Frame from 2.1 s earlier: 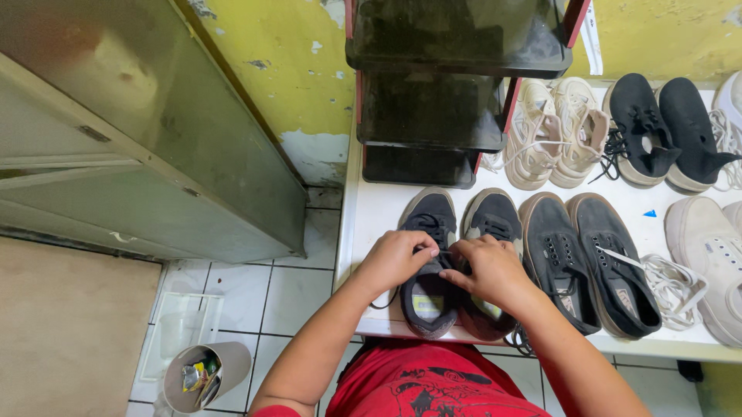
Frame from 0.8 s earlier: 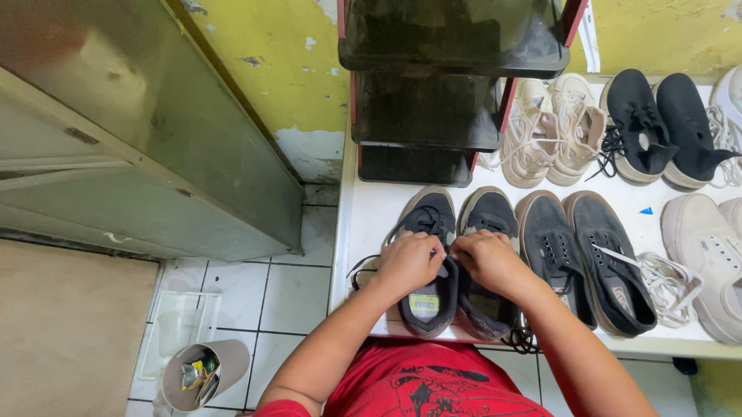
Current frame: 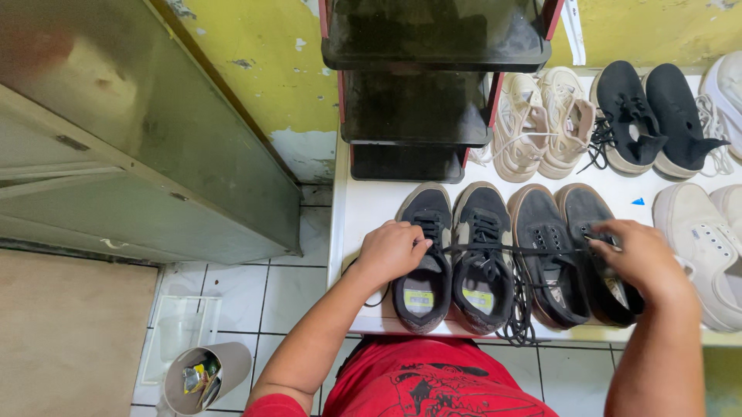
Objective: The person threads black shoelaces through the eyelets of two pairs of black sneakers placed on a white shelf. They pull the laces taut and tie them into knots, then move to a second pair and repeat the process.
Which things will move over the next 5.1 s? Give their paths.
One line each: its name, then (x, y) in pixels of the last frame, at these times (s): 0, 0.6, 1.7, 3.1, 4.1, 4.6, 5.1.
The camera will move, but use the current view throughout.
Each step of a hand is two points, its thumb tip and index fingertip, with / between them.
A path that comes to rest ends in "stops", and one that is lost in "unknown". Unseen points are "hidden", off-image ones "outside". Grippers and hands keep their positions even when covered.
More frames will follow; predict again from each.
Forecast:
black shoelace: (466, 247) (444, 248) (519, 230) (426, 199) (429, 197) (466, 237) (471, 240)
left hand: (431, 243)/(418, 245) (433, 245)/(421, 252) (432, 281)/(442, 226) (375, 162)/(386, 149) (393, 205)/(397, 186) (455, 242)/(472, 231) (380, 205)/(384, 195)
right hand: (591, 242)/(592, 233) (472, 251)/(474, 253) (724, 191)/(712, 213) (549, 245)/(535, 245) (662, 233)/(658, 225) (472, 232)/(474, 205) (612, 183)/(602, 177)

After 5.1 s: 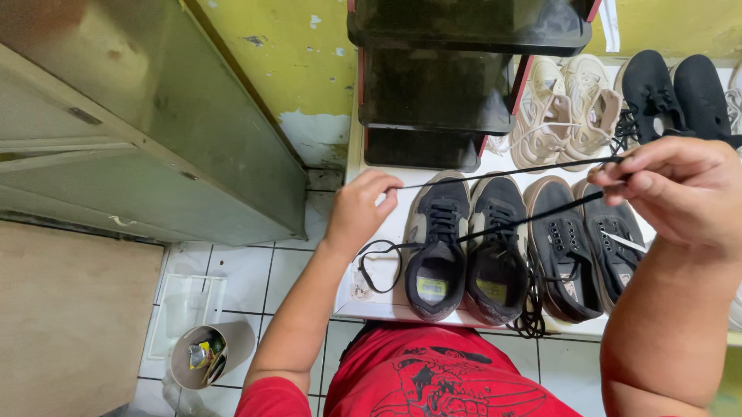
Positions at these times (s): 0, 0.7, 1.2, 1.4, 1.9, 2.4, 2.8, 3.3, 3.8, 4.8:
black shoelace: (487, 229) (440, 223) (440, 225) (440, 224) (441, 220) (469, 232) (437, 234) (437, 231) (454, 225) (496, 207)
left hand: (395, 190)/(399, 181) (429, 233)/(421, 229) (427, 236)/(417, 234) (426, 236)/(417, 236) (435, 246)/(426, 209) (432, 250)/(432, 224) (414, 196)/(419, 181) (423, 200)/(427, 178) (437, 250)/(446, 204) (483, 197)/(479, 223)
right hand: (640, 176)/(629, 170) (460, 238)/(455, 231) (446, 247)/(442, 237) (442, 245)/(442, 235) (449, 246)/(449, 233) (631, 217)/(636, 211) (494, 255)/(493, 246) (487, 234)/(483, 228) (513, 192)/(510, 190) (618, 182)/(618, 182)

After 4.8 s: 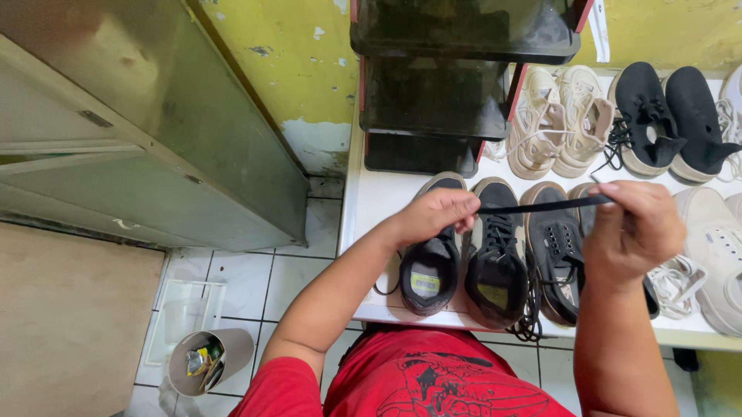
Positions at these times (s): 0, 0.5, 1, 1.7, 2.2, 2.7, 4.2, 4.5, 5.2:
black shoelace: (493, 211) (427, 203) (462, 221) (417, 226) (445, 243) (444, 243) (495, 243) (476, 249) (457, 244)
left hand: (480, 201)/(477, 227) (383, 154)/(382, 169) (458, 213)/(468, 214) (389, 172)/(389, 170) (445, 257)/(437, 252) (445, 254)/(436, 248) (423, 261)/(442, 225) (425, 253)/(439, 214) (429, 262)/(426, 220)
right hand: (609, 186)/(609, 186) (552, 196)/(553, 176) (469, 232)/(473, 221) (452, 261)/(458, 241) (461, 259)/(457, 235) (458, 258)/(456, 237) (740, 197)/(717, 191) (599, 215)/(598, 209) (482, 252)/(476, 243)

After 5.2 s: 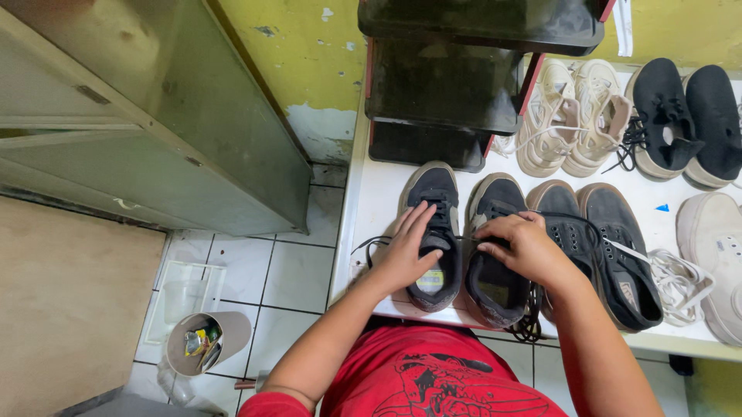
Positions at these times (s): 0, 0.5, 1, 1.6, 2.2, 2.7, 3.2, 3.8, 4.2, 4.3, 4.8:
black shoelace: (459, 236) (436, 232) (435, 225) (453, 197) (459, 177) (434, 202) (448, 187) (434, 230) stops
left hand: (431, 253)/(429, 211) (413, 239)/(407, 239) (408, 206)/(418, 220) (442, 195)/(439, 185) (439, 166)/(454, 183) (437, 185)/(447, 180) (432, 156)/(458, 164) (375, 211)/(374, 225) (425, 234)/(424, 218) (430, 239)/(430, 223) (408, 241)/(412, 239)
right hand: (484, 245)/(478, 236) (470, 239)/(468, 234) (479, 232)/(475, 235) (486, 176)/(472, 167) (525, 149)/(512, 116) (538, 248)/(513, 257) (475, 174)/(464, 155) (562, 209)/(558, 193) (468, 235)/(456, 221) (463, 238)/(451, 223) (478, 233)/(464, 223)

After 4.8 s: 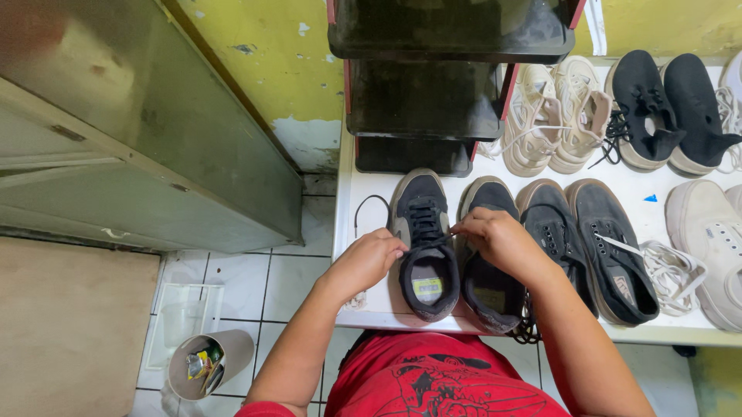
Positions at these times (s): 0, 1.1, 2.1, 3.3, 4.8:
black shoelace: (428, 240) (432, 224) (437, 228) (436, 236) (423, 232)
left hand: (400, 253)/(404, 250) (432, 230)/(425, 215) (432, 235)/(436, 225) (401, 296)/(400, 285) (397, 239)/(394, 252)
right hand: (469, 241)/(454, 232) (443, 230)/(436, 222) (450, 221)/(439, 222) (478, 191)/(469, 189) (432, 266)/(435, 213)

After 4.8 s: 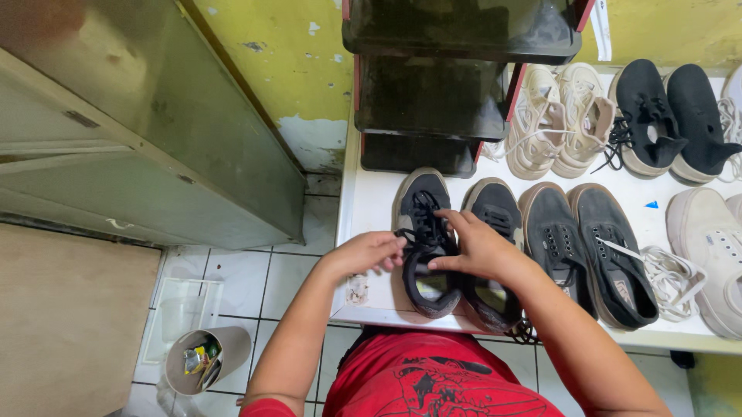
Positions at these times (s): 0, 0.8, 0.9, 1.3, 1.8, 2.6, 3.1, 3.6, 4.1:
black shoelace: (425, 231) (432, 195) (433, 204) (431, 219) (429, 238) (431, 241) (432, 248) (433, 251) (430, 236)
left hand: (399, 236)/(396, 250) (433, 232)/(440, 219) (421, 219)/(424, 205) (420, 236)/(418, 227) (424, 260)/(428, 250) (429, 280)/(436, 265) (409, 236)/(405, 215) (424, 254)/(427, 243) (432, 265)/(428, 256)
right hand: (434, 264)/(438, 212) (441, 192)/(441, 173) (453, 188)/(450, 174) (451, 230)/(450, 226) (451, 256)/(438, 235) (467, 309)/(448, 292) (469, 279)/(457, 270) (440, 299)/(437, 288) (494, 264)/(492, 231)

